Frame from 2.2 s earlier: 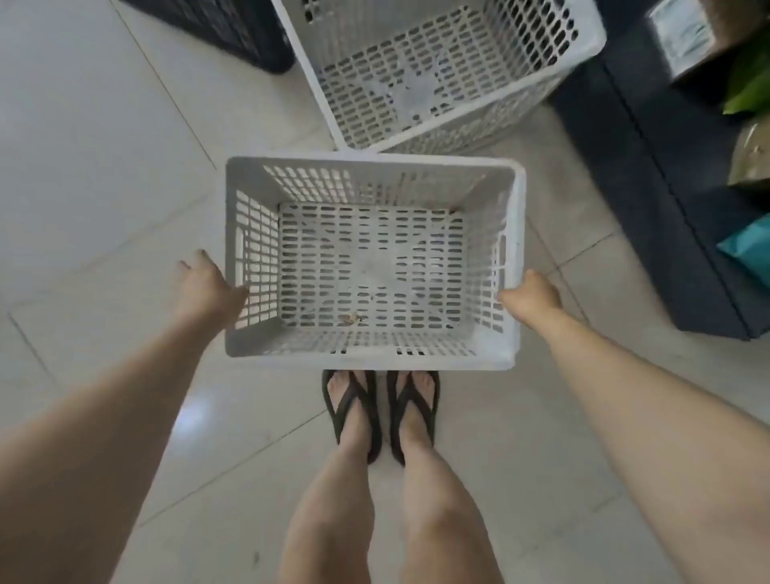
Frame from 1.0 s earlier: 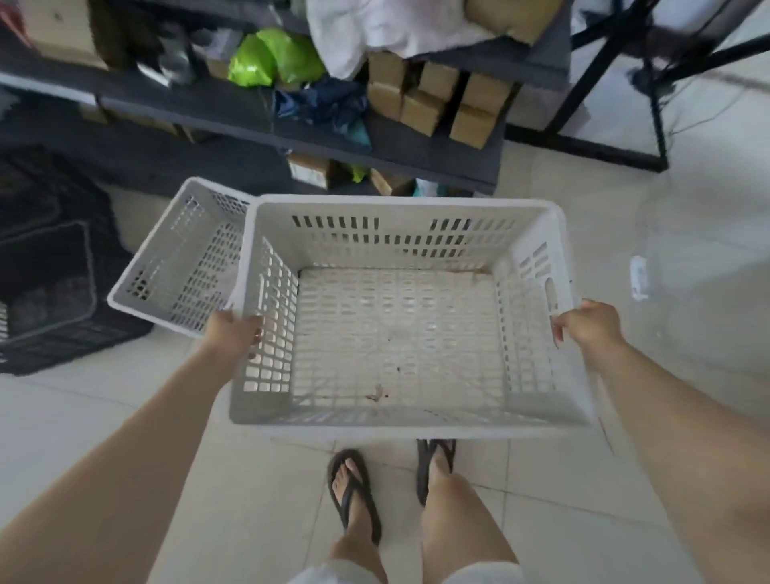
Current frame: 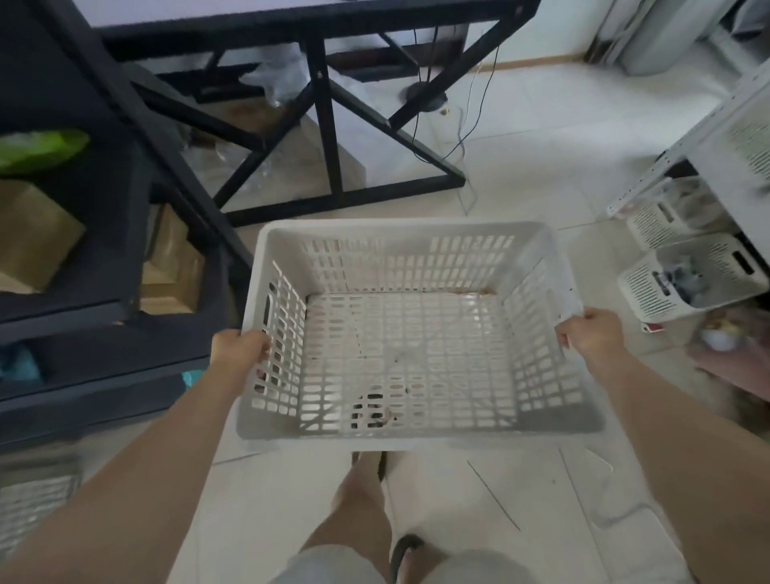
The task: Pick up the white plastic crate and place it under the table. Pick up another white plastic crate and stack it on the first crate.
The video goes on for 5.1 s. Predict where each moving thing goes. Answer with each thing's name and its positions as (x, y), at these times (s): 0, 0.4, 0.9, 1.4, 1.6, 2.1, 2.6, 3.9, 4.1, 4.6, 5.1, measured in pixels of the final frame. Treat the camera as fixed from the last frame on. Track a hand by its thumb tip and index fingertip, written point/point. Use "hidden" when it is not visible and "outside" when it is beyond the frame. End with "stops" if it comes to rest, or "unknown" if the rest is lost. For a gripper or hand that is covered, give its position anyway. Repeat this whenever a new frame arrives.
white plastic crate: (411, 337) (389, 250) (372, 250) (368, 256) stops
white plastic crate: (30, 503) (30, 503) (30, 503) (30, 503) (30, 503) (30, 503) (30, 503) (30, 503) (30, 503) outside outside
left hand: (266, 347)/(267, 351) (281, 231)/(280, 228) (307, 237)/(305, 239) (312, 229)/(300, 243) (300, 199)/(288, 207) (231, 247)/(223, 252) outside outside outside outside outside
right hand: (564, 338)/(564, 337) (508, 212)/(503, 209) (444, 212)/(443, 210) (416, 208)/(425, 203) (404, 166)/(415, 155) (344, 177)/(348, 176) (131, 443)/(144, 432) outside outside outside outside

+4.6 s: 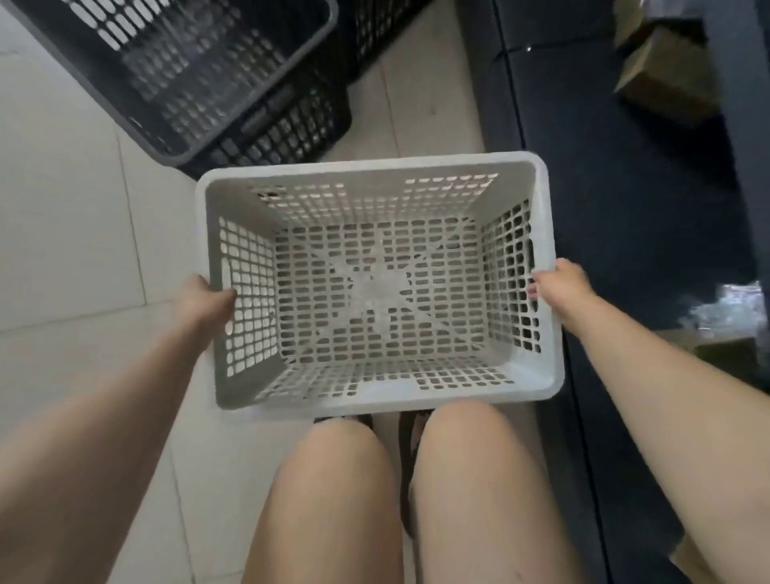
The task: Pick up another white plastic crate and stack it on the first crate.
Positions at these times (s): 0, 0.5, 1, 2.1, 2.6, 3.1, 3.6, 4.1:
white plastic crate: (379, 284) (373, 300) (359, 504) hidden hidden hidden outside hidden
left hand: (230, 294)/(223, 296) (48, 308)/(20, 313) unknown
right hand: (536, 276)/(537, 276) (669, 292)/(656, 284) unknown

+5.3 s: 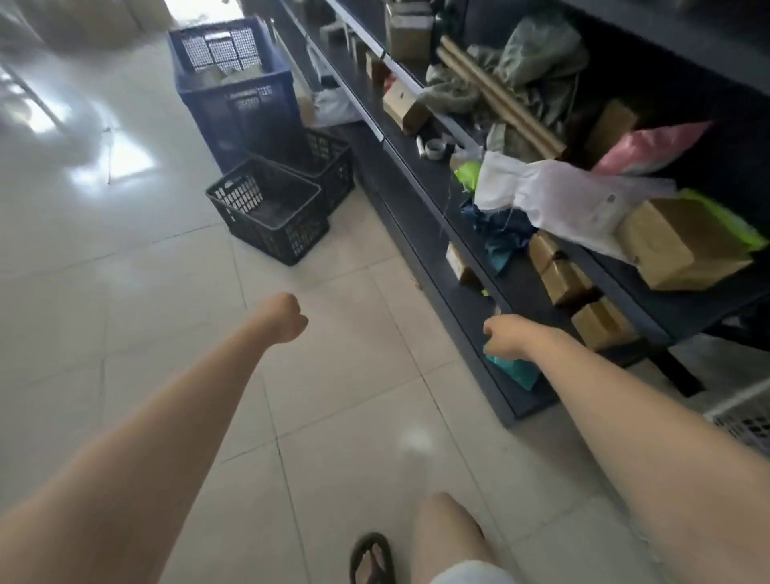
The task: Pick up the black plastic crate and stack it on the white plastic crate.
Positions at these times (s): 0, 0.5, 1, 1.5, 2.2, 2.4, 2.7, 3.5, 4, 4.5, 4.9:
black plastic crate: (269, 210) (269, 210) (269, 210) (269, 210) (269, 207) (263, 202) (249, 179) (278, 250) (369, 396) (644, 576) outside
left hand: (300, 317)/(292, 314) (191, 213)/(192, 213) (115, 139)/(117, 137) (151, 115)/(152, 117) (221, 180)/(220, 184) (213, 174)/(215, 175) (198, 141)/(202, 141) (290, 158)/(300, 164) (413, 277)/(409, 273) (670, 397)/(676, 400) outside
right hand: (491, 345)/(491, 341) (353, 200)/(359, 205) (255, 126)/(265, 132) (257, 137)/(262, 142) (293, 216)/(298, 219) (293, 209)/(302, 210) (274, 188)/(283, 188) (211, 329)/(230, 336) (270, 560)/outside outside outside

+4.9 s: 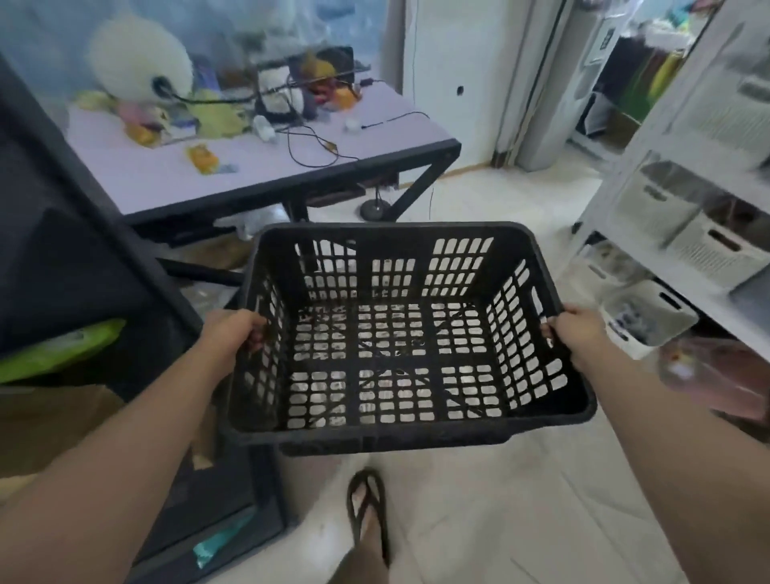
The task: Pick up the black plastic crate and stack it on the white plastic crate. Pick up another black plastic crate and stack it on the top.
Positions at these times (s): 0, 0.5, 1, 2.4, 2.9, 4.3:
black plastic crate: (403, 341) (354, 262) (339, 269) stops
left hand: (263, 323)/(264, 324) (256, 252)/(262, 253) (274, 291)/(269, 290) unknown
right hand: (552, 326)/(540, 311) (445, 218)/(441, 215) (424, 235)/(422, 244) outside unknown

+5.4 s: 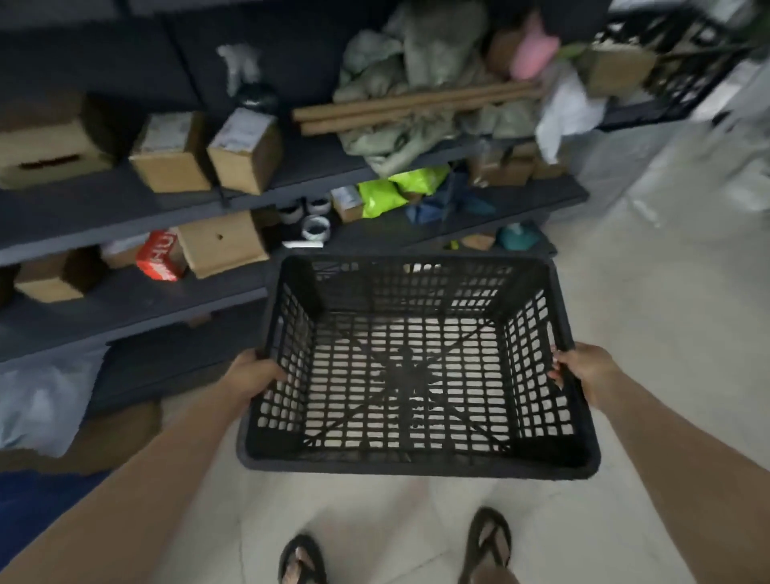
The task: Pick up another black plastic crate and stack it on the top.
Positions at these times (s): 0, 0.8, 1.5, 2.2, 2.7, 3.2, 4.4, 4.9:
black plastic crate: (662, 78) (662, 78) (662, 78) (662, 78) (662, 78) (662, 78) (662, 78) (651, 94)
black plastic crate: (415, 367) outside outside outside (555, 69) (555, 69) (555, 69) (652, 61)
left hand: (283, 379)/(283, 360) (685, 208)/(674, 206) outside outside (673, 39)/(656, 31) (683, 49)/(663, 38) (630, 138)/(605, 120) (630, 136)/(610, 121)
right hand: (552, 354)/(549, 355) outside outside outside outside (754, 49)/(761, 39) (690, 124)/(700, 103) (688, 122)/(697, 105)

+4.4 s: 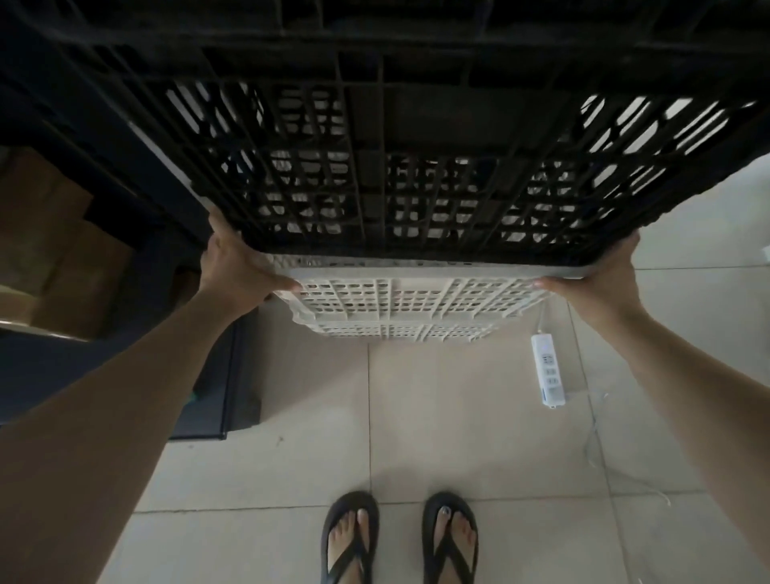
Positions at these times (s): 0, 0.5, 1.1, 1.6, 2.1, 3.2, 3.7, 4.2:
white plastic crate: (395, 329) (395, 329) (395, 329) (395, 329) (395, 329) (395, 329) (399, 288) (398, 265)
white plastic crate: (403, 293) (403, 293) (403, 293) (403, 293) (403, 293) (403, 293) (393, 217) (393, 183)
black plastic crate: (415, 157) (413, 161) (417, 158) (414, 162) (404, 164) (404, 164) (410, 125) (418, 80)
black plastic crate: (415, 17) (411, 36) hidden hidden hidden hidden hidden hidden
left hand: (303, 286)/(238, 213) (299, 283)/(243, 224) (286, 246)/(249, 220) (276, 250)/(241, 233) (300, 296)/(243, 279) (339, 325)/(301, 318) (338, 274)/(302, 267) (335, 250)/(302, 239)
right hand: (538, 284)/(610, 222) (541, 275)/(607, 219) (575, 237)/(620, 216) (546, 279)/(604, 238) (521, 312)/(585, 285) (471, 322)/(522, 310) (466, 268)/(513, 251) (467, 246)/(512, 229)

